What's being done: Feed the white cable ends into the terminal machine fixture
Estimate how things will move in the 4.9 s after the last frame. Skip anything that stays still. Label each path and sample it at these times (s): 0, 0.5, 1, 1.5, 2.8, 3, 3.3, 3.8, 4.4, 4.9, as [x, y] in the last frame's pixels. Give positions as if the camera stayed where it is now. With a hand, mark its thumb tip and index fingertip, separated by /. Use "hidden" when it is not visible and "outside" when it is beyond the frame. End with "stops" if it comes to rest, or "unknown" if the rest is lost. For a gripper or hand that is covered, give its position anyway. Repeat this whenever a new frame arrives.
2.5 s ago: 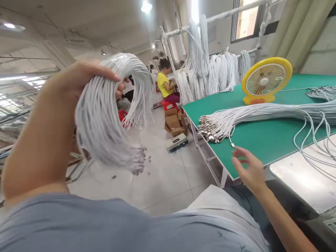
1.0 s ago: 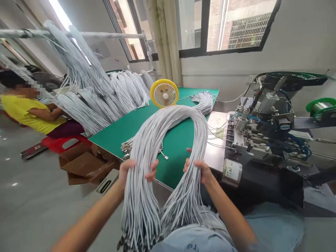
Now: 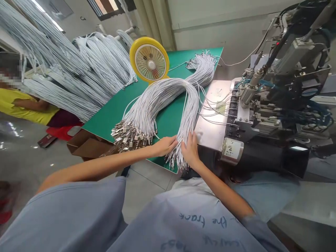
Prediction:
bundle of white cables: [172, 85] [168, 88] [173, 87] [179, 85] stops
white cable: hidden hidden hidden hidden [246, 127] [246, 127] [246, 127] [243, 127] [239, 127] [239, 126]
left hand: [178, 141]/[176, 143] [153, 137]/[151, 138] [149, 134]/[146, 137] unknown
right hand: [183, 142]/[188, 132] [168, 137]/[173, 139] [173, 138]/[177, 146] [207, 151]/[204, 155] [245, 135]/[245, 135] [248, 133]/[244, 134] [246, 133]/[243, 137] [246, 131]/[242, 138] [242, 131]/[240, 134] [242, 131]/[240, 134]

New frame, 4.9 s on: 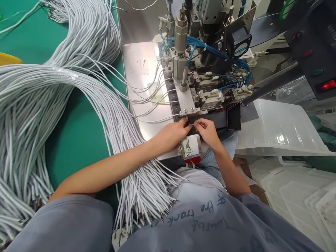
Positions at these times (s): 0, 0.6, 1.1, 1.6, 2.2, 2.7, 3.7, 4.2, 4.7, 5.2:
white cable: [190, 125] [190, 125] [188, 127] [177, 119] [156, 115] [156, 115] [156, 115] [156, 115] [156, 115] hidden
white cable: hidden hidden hidden hidden [206, 152] [200, 145] [190, 126] [190, 125] [189, 126] [177, 119]
left hand: [180, 132]/[190, 126] [180, 133]/[189, 127] [178, 132]/[180, 132] [170, 125]/[173, 122] [203, 153]/[205, 148] [200, 145]/[202, 147] [183, 130]/[184, 132] [181, 132]/[190, 127] [179, 131]/[182, 130] [170, 125]/[174, 121]
right hand: [194, 124]/[194, 127] [194, 124]/[194, 127] [192, 122]/[195, 127] [182, 158]/[181, 160] [209, 152]/[210, 149] [205, 141]/[201, 143] [198, 125]/[195, 126] [193, 124]/[194, 127] [193, 123]/[194, 127] [176, 157]/[174, 161]

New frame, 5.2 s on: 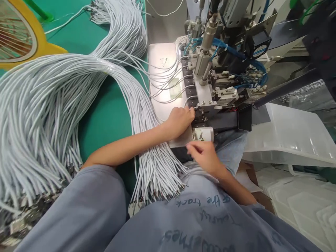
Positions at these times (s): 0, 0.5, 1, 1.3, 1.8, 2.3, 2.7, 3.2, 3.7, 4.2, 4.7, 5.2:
white cable: [193, 109] [180, 115] [180, 115] [180, 115] [180, 115] [180, 115] [180, 115] [180, 115] [180, 115] [180, 115] hidden hidden
white cable: hidden [187, 151] [218, 129] [215, 129] [213, 126] [214, 126] [210, 123] [204, 117] [203, 117] [203, 117] [194, 113] hidden
left hand: [186, 115]/[188, 113] [214, 135]/[211, 134] [221, 132]/[216, 135] [216, 130]/[216, 136] [213, 130]/[211, 135] [214, 128]/[211, 133] [208, 124]/[208, 126] [194, 121]/[197, 122] [194, 123]/[202, 119] [195, 122]/[201, 120] [187, 117]/[188, 119] [199, 108]/[193, 115]
right hand: [189, 143]/[187, 147] [190, 149]/[187, 154] [220, 128]/[217, 128] [219, 129]/[214, 129] [216, 125]/[212, 128] [216, 124]/[212, 127] [215, 121]/[213, 130] [210, 116]/[207, 119] [206, 115]/[207, 120] [205, 114]/[207, 121] [217, 118]/[213, 123] [174, 156]/[173, 162]

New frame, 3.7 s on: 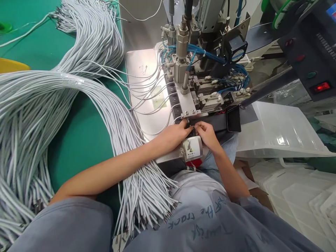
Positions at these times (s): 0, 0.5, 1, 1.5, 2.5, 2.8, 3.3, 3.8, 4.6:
white cable: [191, 127] [191, 127] [181, 124] hidden hidden hidden hidden hidden hidden
white cable: hidden hidden hidden hidden [209, 149] [204, 145] [202, 143] [200, 140] [191, 127]
left hand: [182, 134]/[190, 128] [182, 133]/[189, 129] [173, 129]/[175, 130] [183, 122]/[178, 129] [207, 149]/[201, 149] [201, 144]/[205, 146] [197, 141]/[203, 145] [192, 139]/[195, 140] [182, 131]/[186, 131]
right hand: [194, 125]/[195, 129] [193, 124]/[196, 130] [205, 127]/[201, 133] [164, 173]/[164, 179] [210, 145]/[202, 145] [206, 141]/[202, 145] [203, 139]/[201, 145] [203, 137]/[202, 145] [195, 125]/[194, 128]

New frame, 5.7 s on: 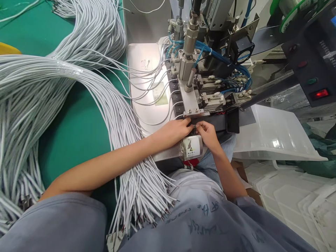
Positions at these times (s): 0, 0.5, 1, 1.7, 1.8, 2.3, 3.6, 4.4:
white cable: [193, 126] [191, 127] [181, 121] [169, 132] [169, 132] [169, 132] hidden hidden
left hand: [185, 130]/[191, 128] [182, 130]/[181, 133] [174, 124]/[177, 123] [194, 140]/[190, 141] [201, 148]/[193, 148] [207, 157]/[203, 154] [195, 133]/[201, 135] [193, 132]/[192, 136]
right hand: [196, 124]/[195, 127] [193, 123]/[197, 130] [176, 159]/[174, 162] [160, 172]/[158, 175] [160, 171]/[158, 174] [183, 157]/[178, 156] [203, 133]/[201, 134] [199, 127]/[196, 130]

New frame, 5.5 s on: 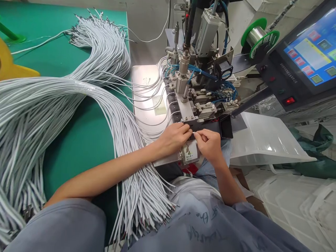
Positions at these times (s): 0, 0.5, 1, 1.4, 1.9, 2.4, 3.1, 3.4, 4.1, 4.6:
white cable: [193, 133] [192, 131] [190, 131] [189, 131] [189, 131] [188, 134] [176, 129] [169, 134] stops
white cable: hidden hidden hidden hidden hidden hidden hidden [167, 169] [201, 146] [201, 143]
left hand: [187, 133]/[188, 135] [187, 135]/[188, 137] [184, 136]/[188, 134] [184, 136]/[187, 134] [184, 136]/[188, 135] [175, 137]/[175, 141] [172, 132]/[174, 131] [188, 142]/[186, 143] [201, 148]/[203, 150] [196, 145]/[200, 148]
right hand: [195, 133]/[195, 142] [195, 131]/[193, 134] [192, 131]/[193, 133] [192, 131]/[193, 134] [192, 130]/[192, 132] [193, 128]/[195, 134] [159, 178]/[156, 180] [171, 173]/[168, 175] [204, 146]/[201, 147] [204, 141]/[204, 147]

